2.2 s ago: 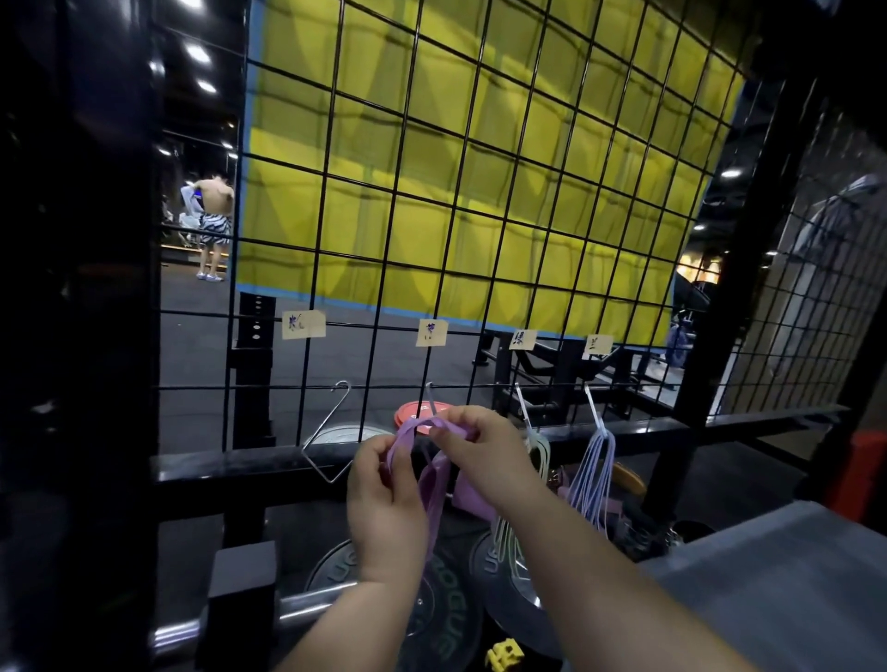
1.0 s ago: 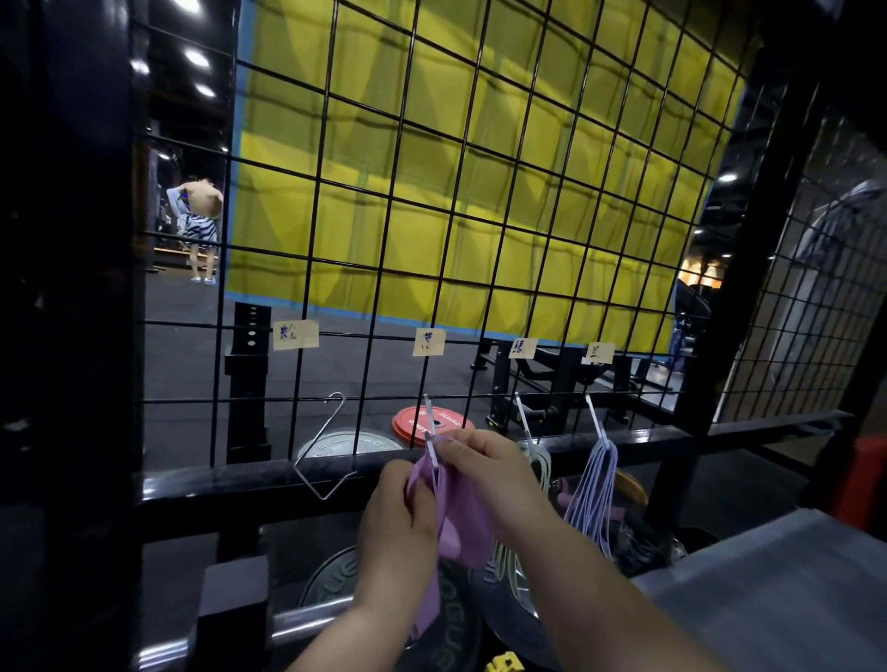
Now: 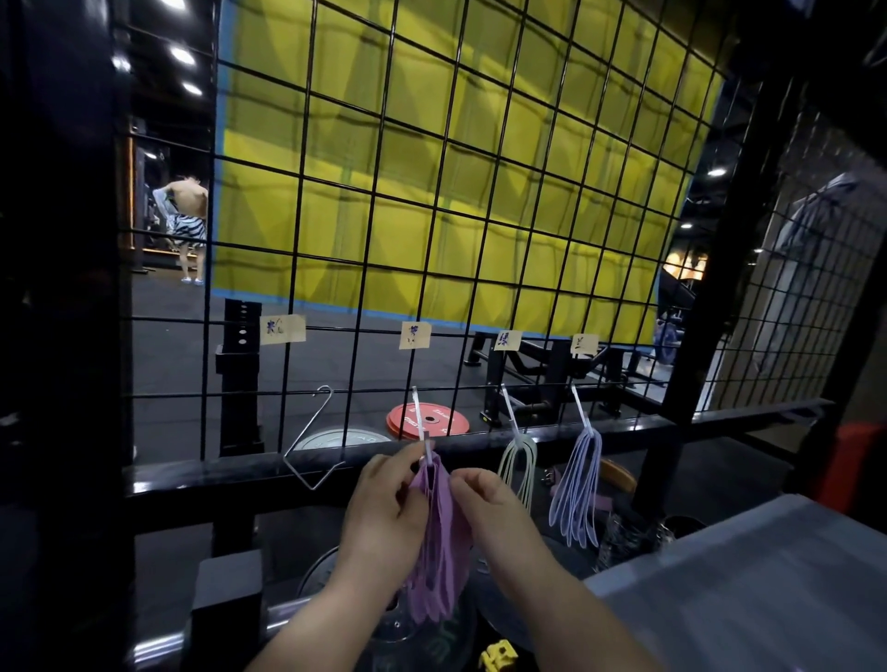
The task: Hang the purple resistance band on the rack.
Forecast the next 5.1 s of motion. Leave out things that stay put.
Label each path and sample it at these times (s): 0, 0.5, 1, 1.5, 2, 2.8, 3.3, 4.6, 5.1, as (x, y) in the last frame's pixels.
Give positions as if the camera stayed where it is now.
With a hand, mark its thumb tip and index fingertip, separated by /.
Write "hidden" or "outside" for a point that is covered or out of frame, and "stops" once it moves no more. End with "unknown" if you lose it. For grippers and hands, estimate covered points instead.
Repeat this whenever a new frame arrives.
purple resistance band: (438, 540) (435, 541) (447, 529) (445, 526) (444, 558) (444, 527) (442, 530) (420, 542) (422, 543)
left hand: (415, 485)/(435, 443) (418, 491)/(441, 442) (431, 465)/(440, 438) (420, 473)/(432, 448) (437, 459)/(438, 465) (454, 521)/(450, 547) (448, 549)/(443, 602) (420, 480)/(427, 458) (413, 477)/(423, 458)
right hand: (448, 478)/(437, 485) (439, 480)/(422, 494) (437, 473)/(420, 485) (441, 474)/(417, 496) (433, 492)/(418, 510) (464, 554)/(445, 580) (461, 564)/(444, 587) (429, 479)/(424, 472) (431, 480)/(423, 461)

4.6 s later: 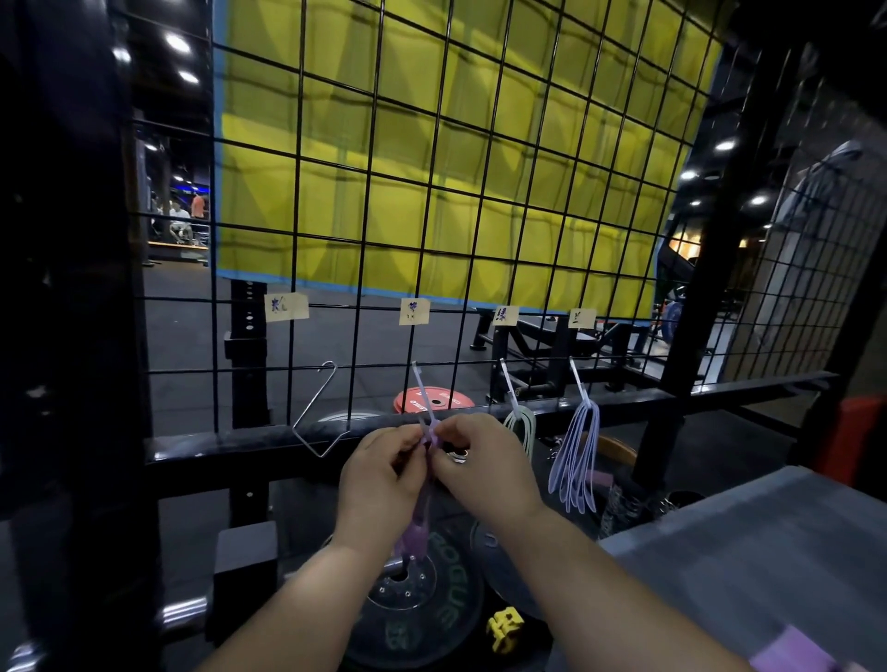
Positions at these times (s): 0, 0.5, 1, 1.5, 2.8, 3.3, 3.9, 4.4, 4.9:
purple resistance band: (423, 506) (425, 507) (439, 504) (440, 505) (427, 503) (442, 500) (439, 505) (447, 512) (447, 520)
left hand: (421, 449)/(428, 428) (415, 446)/(425, 428) (419, 448)/(435, 427) (419, 439)/(429, 423) (429, 440)/(428, 430) (435, 420)/(424, 426) (430, 431)/(420, 428) (436, 450)/(447, 441) (443, 446)/(430, 437)
right hand: (430, 447)/(426, 441) (432, 448)/(424, 431) (441, 432)/(438, 424) (437, 430)/(434, 422) (439, 448)/(428, 442) (454, 430)/(446, 417) (426, 421)/(416, 451) (434, 437)/(418, 455) (437, 440)/(419, 460)

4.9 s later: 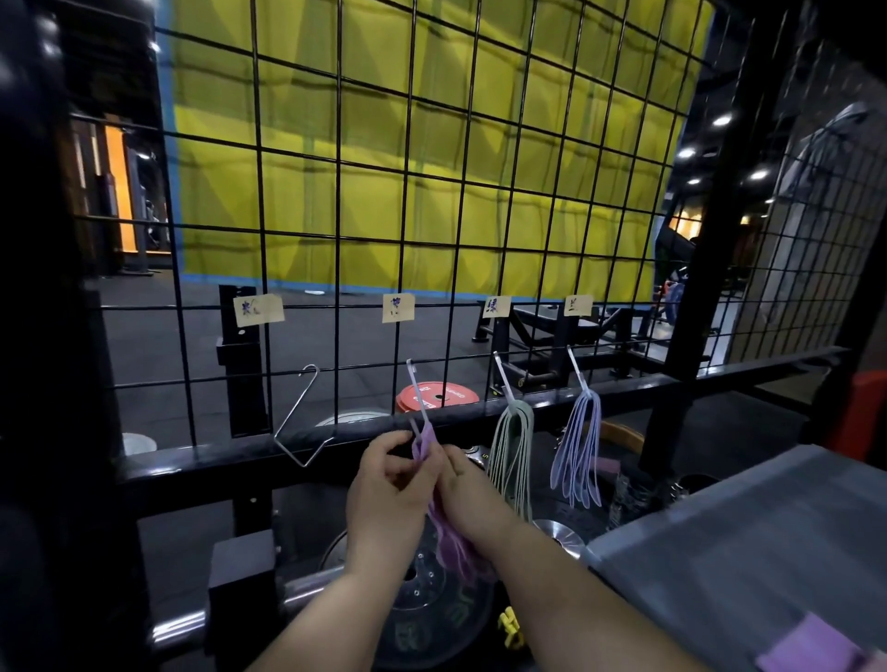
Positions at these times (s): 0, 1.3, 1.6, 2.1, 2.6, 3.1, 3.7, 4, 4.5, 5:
purple resistance band: (443, 524) (439, 506) (438, 503) (423, 494) stops
purple resistance band: (808, 647) (808, 647) (808, 647) (808, 647) (808, 647) (844, 642) (741, 645) (695, 640) (634, 631) (536, 594)
left hand: (434, 448)/(421, 439) (450, 536)/(450, 550) (449, 559)/(449, 576) (491, 580)/(489, 606) (628, 595)/(618, 605) (744, 646)/(720, 654) outside/(706, 598) (676, 636)/(672, 581) (621, 597)/(585, 566) (507, 519)/(488, 530)
right hand: (429, 441)/(413, 463) (454, 539)/(455, 568) (459, 554)/(460, 576) (505, 563)/(504, 593) (649, 586)/(650, 623) (776, 653)/(778, 650) (719, 600)/(731, 624) (679, 588)/(695, 611) (616, 568)/(604, 583) (517, 567)/(536, 527)

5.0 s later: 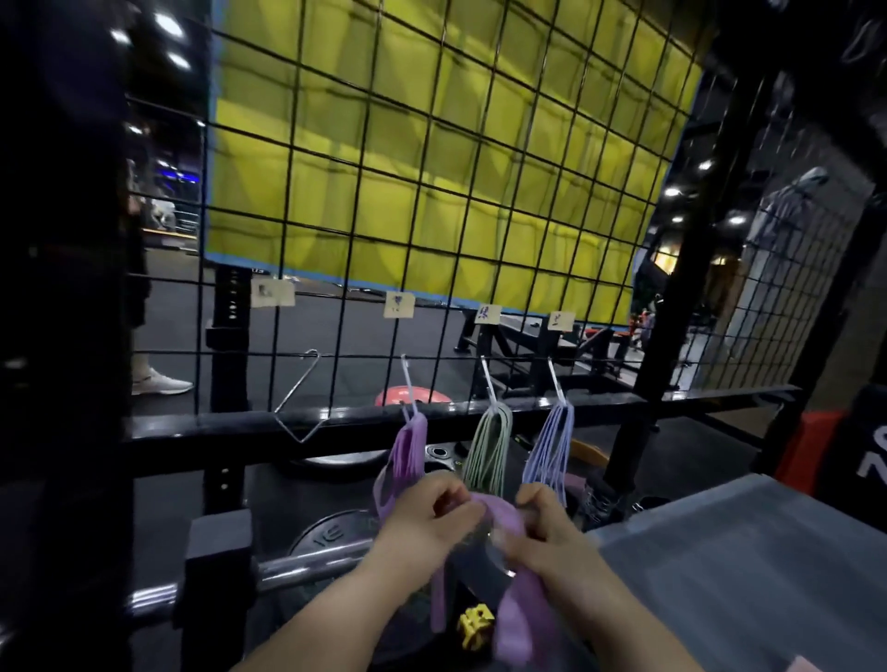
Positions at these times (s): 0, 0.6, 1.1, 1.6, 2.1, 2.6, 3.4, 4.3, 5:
purple resistance band: (507, 554) (432, 434) (394, 385) (409, 415) (416, 458) (419, 480) (417, 476) (432, 468) (426, 485)
left hand: (482, 504)/(464, 512) (394, 437)/(393, 441) (379, 405)/(382, 408) (390, 420)/(393, 428) (395, 422)/(399, 428) (392, 433)/(410, 405) (414, 433)/(427, 409) (412, 436)/(427, 410) (417, 421)/(421, 414)
right hand: (489, 543)/(507, 514) (421, 435)/(421, 435) (406, 387)/(395, 390) (414, 406)/(410, 416) (425, 434)/(416, 410) (428, 432)/(415, 423) (435, 410)/(427, 423) (432, 416)/(418, 441) (428, 431)/(408, 457)

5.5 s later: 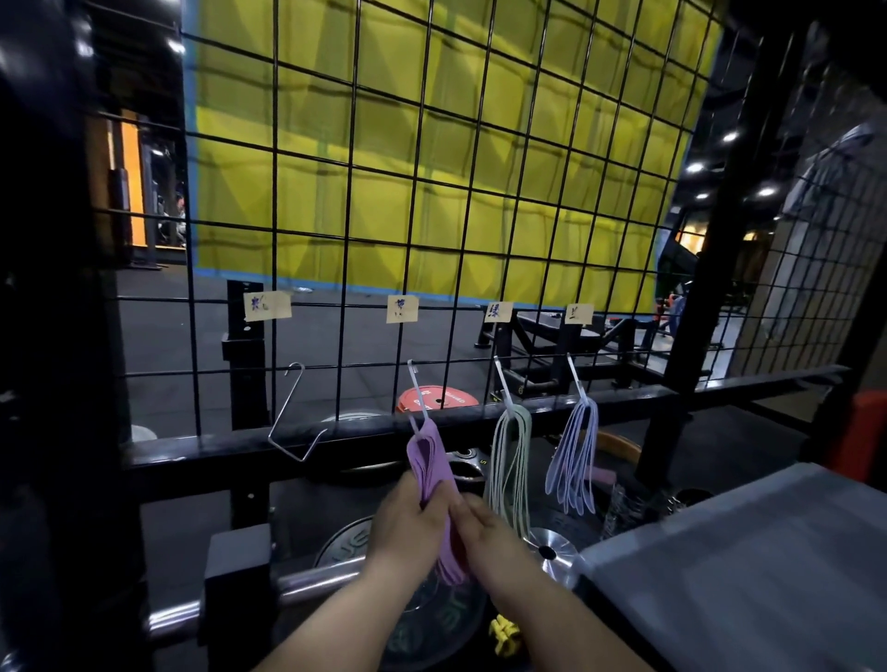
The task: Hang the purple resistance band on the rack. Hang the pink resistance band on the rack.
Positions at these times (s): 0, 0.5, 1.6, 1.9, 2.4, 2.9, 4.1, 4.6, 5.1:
left hand: (443, 481)/(441, 485) (457, 506)/(466, 511) (442, 521)/(437, 521) (442, 524)/(426, 524) (443, 535)/(438, 542) (450, 562)/(454, 579) outside outside outside/(873, 630)
right hand: (447, 494)/(432, 517) (462, 526)/(448, 541) (447, 540)/(438, 573) (450, 547)/(444, 575) (452, 544)/(451, 580) (467, 553)/(469, 591) outside outside outside

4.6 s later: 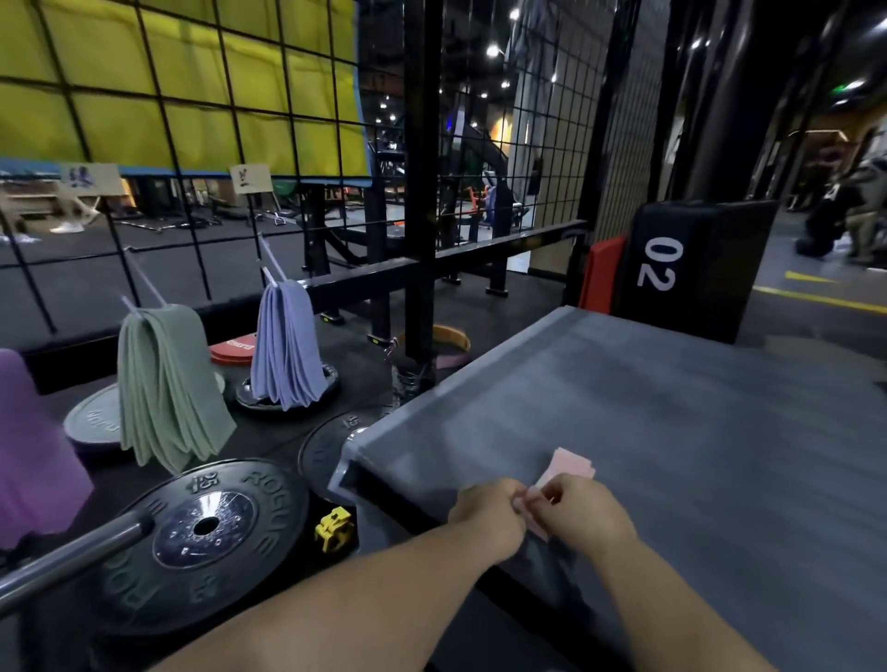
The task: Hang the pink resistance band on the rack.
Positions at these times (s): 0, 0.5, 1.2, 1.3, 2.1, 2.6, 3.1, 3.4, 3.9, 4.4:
pink resistance band: (541, 499) (531, 455) (349, 459) (306, 458) hidden hidden hidden hidden hidden hidden
left hand: (525, 499)/(530, 489) (547, 468)/(527, 421) (439, 471)/(407, 434) (410, 468)/(379, 423) outside outside outside outside outside outside
right hand: (530, 487)/(543, 516) (534, 425)/(531, 442) (427, 423)/(442, 446) (398, 420)/(416, 442) outside outside outside outside outside outside

